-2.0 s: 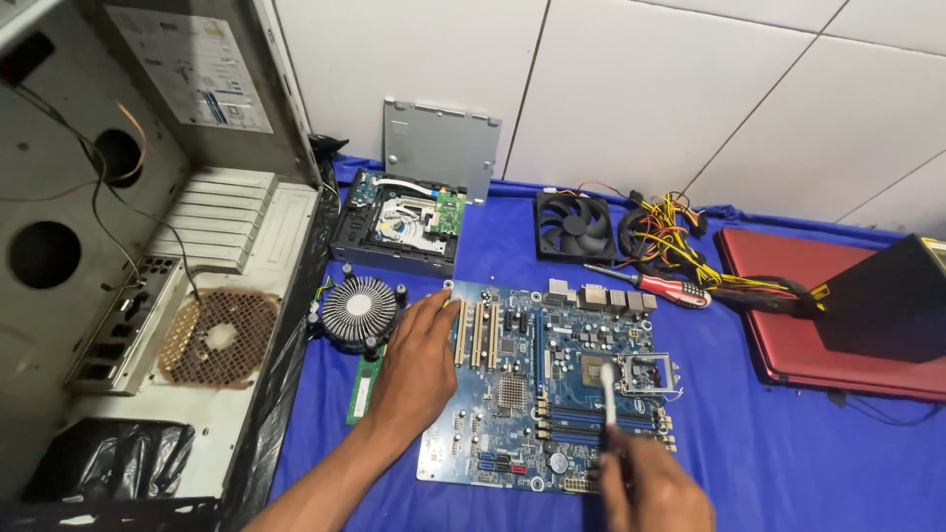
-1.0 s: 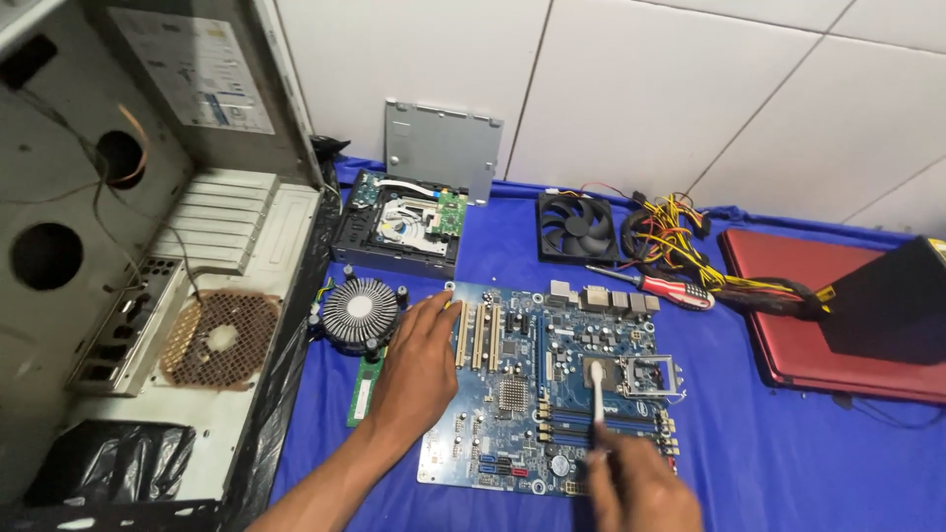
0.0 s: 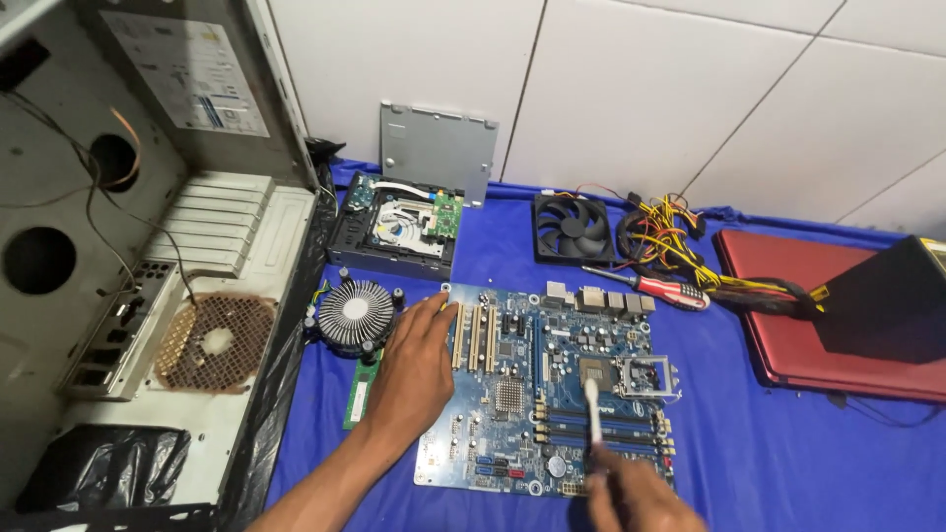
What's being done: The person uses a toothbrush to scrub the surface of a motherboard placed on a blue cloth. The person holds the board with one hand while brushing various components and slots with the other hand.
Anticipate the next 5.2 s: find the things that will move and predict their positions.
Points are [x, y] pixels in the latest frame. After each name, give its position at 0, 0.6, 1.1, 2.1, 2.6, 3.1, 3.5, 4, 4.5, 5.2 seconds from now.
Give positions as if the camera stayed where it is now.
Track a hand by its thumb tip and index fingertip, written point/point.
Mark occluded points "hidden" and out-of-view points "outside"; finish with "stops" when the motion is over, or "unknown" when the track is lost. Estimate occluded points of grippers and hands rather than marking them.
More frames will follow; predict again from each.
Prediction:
white and pink toothbrush: [596, 437] [599, 421] [570, 412] [569, 405] [605, 383] [604, 382] [613, 401] [538, 442] [535, 457] [532, 459]
right hand: [593, 474]/[594, 446] [594, 457]/[597, 423] [571, 449]/[571, 418] [571, 444]/[571, 410] [599, 423]/[603, 393] [597, 420]/[599, 393] [601, 431]/[603, 406] [539, 476]/[529, 464] [526, 496]/[528, 459] [518, 507]/[527, 459]

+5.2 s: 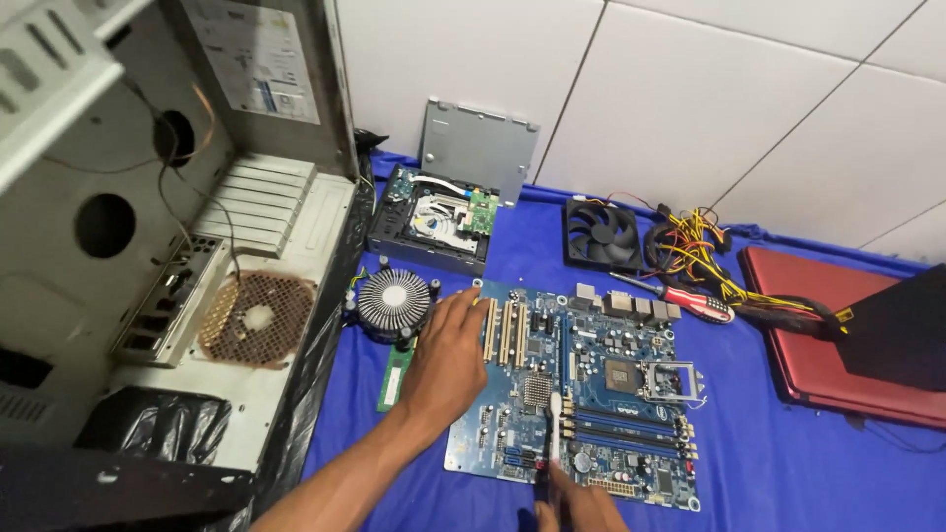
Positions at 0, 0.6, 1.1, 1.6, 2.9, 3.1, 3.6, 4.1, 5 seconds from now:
white and pink toothbrush: [554, 454] [546, 428] [546, 439] [546, 449] [543, 432] [544, 448] [551, 456] [591, 402] [563, 345]
right hand: [539, 499]/[549, 453] [532, 471]/[544, 430] unknown

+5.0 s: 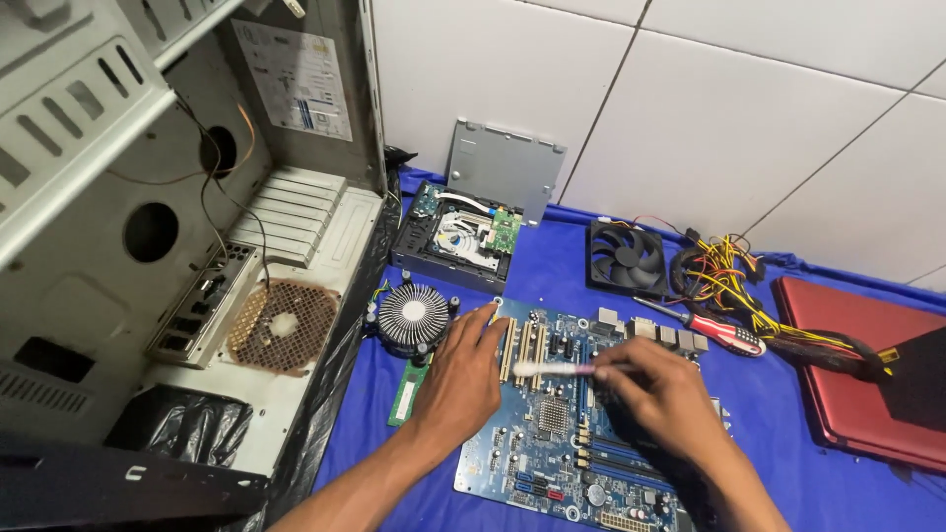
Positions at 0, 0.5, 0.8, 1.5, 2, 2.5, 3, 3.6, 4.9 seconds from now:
white and pink toothbrush: [581, 369] [565, 358] [585, 359] [581, 350] [572, 350] [572, 410] [585, 402] [579, 451] [628, 429]
right hand: [604, 370]/[599, 362] [592, 363]/[581, 352] [609, 373]/[598, 363] [600, 379]/[593, 358] [584, 376]/[578, 355] [580, 446]/[576, 431] [590, 439]/[595, 429] [580, 484]/[580, 473] [667, 453]/[644, 430]

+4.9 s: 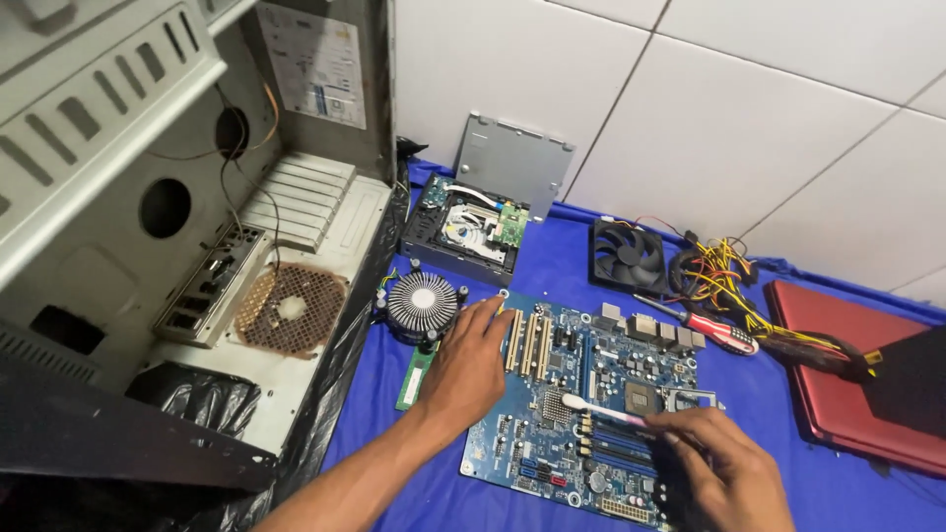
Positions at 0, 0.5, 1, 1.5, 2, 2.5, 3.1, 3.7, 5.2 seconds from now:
white and pink toothbrush: [628, 418] [635, 413] [625, 402] [625, 409] [602, 412] [634, 416] [627, 415] [623, 417] [611, 416]
right hand: [665, 442]/[644, 419] [668, 426]/[648, 418] [634, 400]/[643, 405] [638, 414]/[645, 412] [623, 424]/[625, 423] [645, 425]/[656, 424] [649, 425]/[662, 432] [647, 423]/[658, 430] [638, 422]/[648, 426]

